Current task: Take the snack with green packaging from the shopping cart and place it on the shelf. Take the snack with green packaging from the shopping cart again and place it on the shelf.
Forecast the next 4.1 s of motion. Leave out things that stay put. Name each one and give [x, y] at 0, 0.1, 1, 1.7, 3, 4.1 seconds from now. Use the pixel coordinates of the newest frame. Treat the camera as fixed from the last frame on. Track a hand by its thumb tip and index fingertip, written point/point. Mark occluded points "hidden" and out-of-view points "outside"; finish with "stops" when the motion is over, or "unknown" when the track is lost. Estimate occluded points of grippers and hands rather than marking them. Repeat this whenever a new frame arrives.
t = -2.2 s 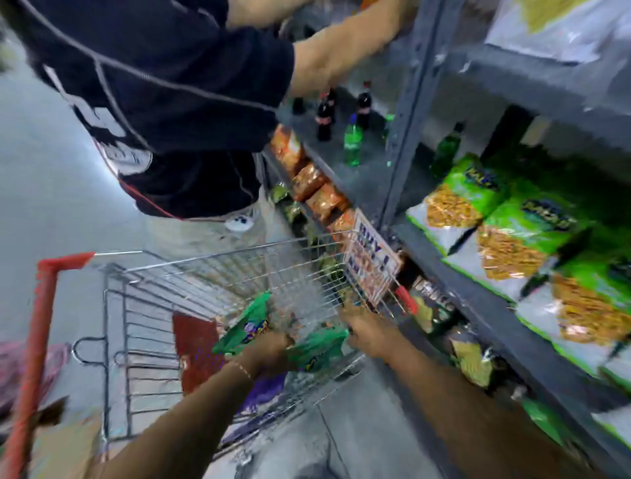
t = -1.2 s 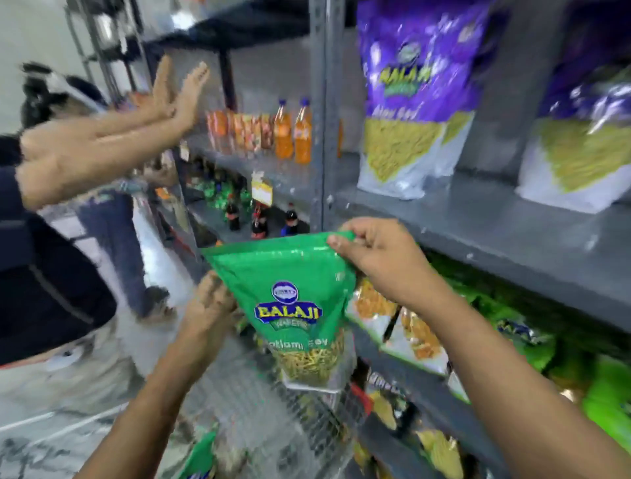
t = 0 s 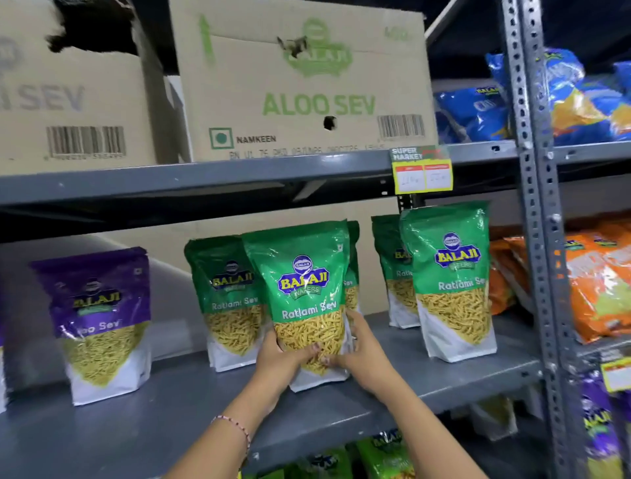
green Balaji Ratlami Sev pouch: [306, 301] [312, 301] hidden hidden hidden [344, 291]
left hand: [321, 354]/[296, 327] [336, 350]/[308, 325] outside unknown
right hand: [322, 365]/[339, 313] [334, 363]/[351, 312] outside unknown

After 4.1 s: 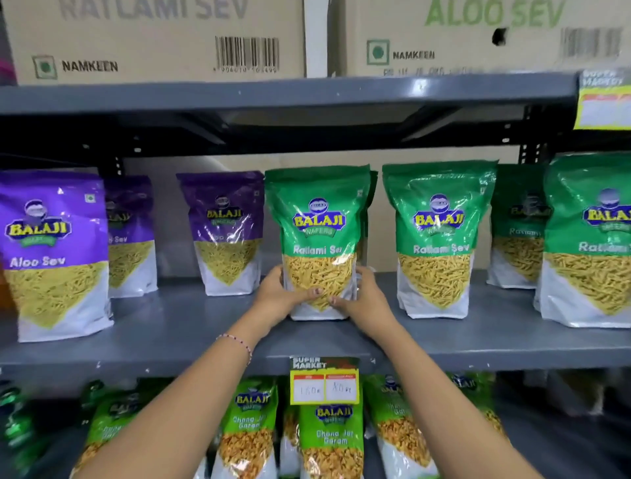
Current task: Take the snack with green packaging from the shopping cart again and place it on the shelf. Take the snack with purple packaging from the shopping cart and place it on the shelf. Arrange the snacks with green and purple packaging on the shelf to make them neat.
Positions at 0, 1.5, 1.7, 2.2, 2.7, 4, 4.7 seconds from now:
green Balaji Ratlami Sev pouch: [436, 240] [436, 240] [436, 240] [436, 240] [436, 240] [413, 242] [443, 242]
purple Balaji Aloo Sev pouch: hidden outside outside outside [183, 246] [194, 249] [194, 249]
left hand: [322, 294]/[302, 272] outside outside outside [160, 296]/[157, 291] [423, 273]/[416, 276] [459, 279]/[446, 279]
right hand: [330, 302]/[354, 272] outside outside outside/[3, 391] [177, 324]/[196, 285] [445, 293]/[462, 271] [480, 295]/[497, 274]

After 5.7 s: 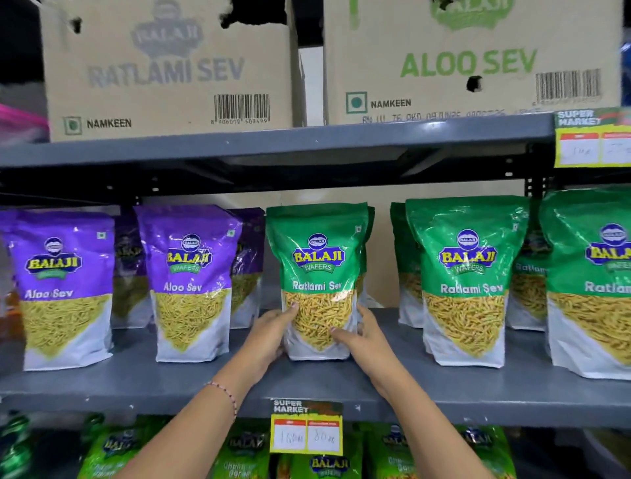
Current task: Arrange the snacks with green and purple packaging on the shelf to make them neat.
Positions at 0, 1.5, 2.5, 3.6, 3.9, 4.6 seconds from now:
green Balaji Ratlami Sev pouch: [318, 281] [329, 282] [329, 282] [332, 283] [338, 282] [333, 280]
purple Balaji Aloo Sev pouch: [191, 281] [200, 280] [208, 280] [202, 281] stops
left hand: [300, 307]/[304, 316] [167, 304]/[186, 311] [162, 275]/[171, 278] [290, 304]/[289, 291] [306, 311]/[313, 313] [398, 290]/[403, 275]
right hand: [325, 332]/[345, 304] [205, 330]/[215, 311] [241, 282]/[242, 287] [350, 312]/[380, 294] [345, 330]/[360, 316] [507, 301]/[508, 294]

